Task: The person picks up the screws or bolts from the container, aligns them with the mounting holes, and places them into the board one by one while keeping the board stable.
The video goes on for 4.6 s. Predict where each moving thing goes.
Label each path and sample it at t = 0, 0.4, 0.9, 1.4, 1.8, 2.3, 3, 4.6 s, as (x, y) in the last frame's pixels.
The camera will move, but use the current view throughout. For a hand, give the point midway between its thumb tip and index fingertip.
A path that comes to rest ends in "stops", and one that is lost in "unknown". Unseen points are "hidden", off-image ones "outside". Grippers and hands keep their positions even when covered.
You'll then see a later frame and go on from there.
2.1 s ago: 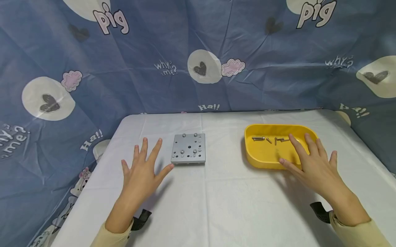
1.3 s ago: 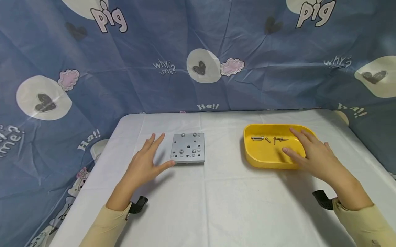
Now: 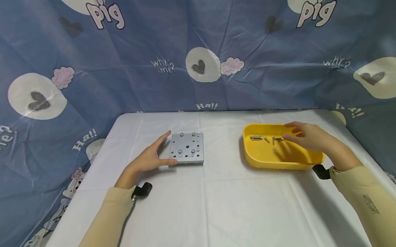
right hand: (280, 132) (279, 132) (280, 138) (279, 142) (278, 142) (277, 141) (273, 142) (279, 145)

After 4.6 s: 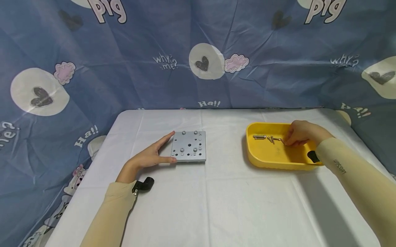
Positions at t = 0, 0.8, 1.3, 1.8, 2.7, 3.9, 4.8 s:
thin silver screw: (283, 141) (285, 145) (281, 145) (280, 146) (280, 148) (266, 136) (242, 126)

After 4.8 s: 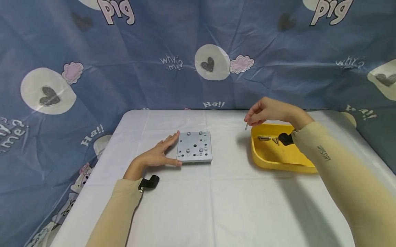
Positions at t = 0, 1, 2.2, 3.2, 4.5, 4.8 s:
thin silver screw: (246, 126) (224, 123) (206, 132) stops
right hand: (242, 122) (220, 119) (203, 129) stops

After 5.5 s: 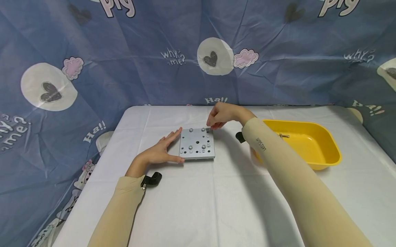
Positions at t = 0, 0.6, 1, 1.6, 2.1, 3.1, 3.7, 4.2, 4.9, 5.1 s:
right hand: (205, 125) (212, 122) (218, 120) (232, 118) (242, 117) (262, 121) (272, 125) (279, 131) (283, 137) (284, 139)

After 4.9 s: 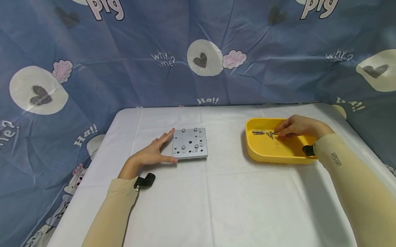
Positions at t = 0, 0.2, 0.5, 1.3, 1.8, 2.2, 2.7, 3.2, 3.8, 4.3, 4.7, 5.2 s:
silver screw: (275, 134) (275, 134) (275, 135) (274, 135) (274, 136) (274, 136) (276, 139) (280, 132) (276, 123) (266, 119) (254, 120) (239, 122)
right hand: (272, 134) (273, 135) (273, 136) (272, 138) (271, 139) (272, 139) (274, 142) (277, 134) (274, 122) (263, 117) (251, 117) (236, 119)

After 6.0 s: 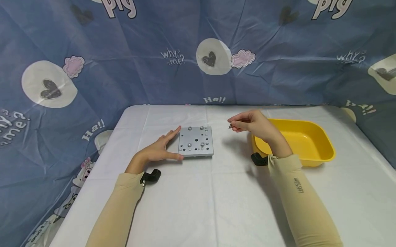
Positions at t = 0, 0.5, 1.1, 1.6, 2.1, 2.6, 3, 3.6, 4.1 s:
silver screw: (230, 126) (224, 129) (218, 132) (213, 134) (211, 135) (209, 135) stops
right hand: (226, 123) (221, 126) (215, 129) (210, 132) (207, 132) (205, 134) (203, 135) stops

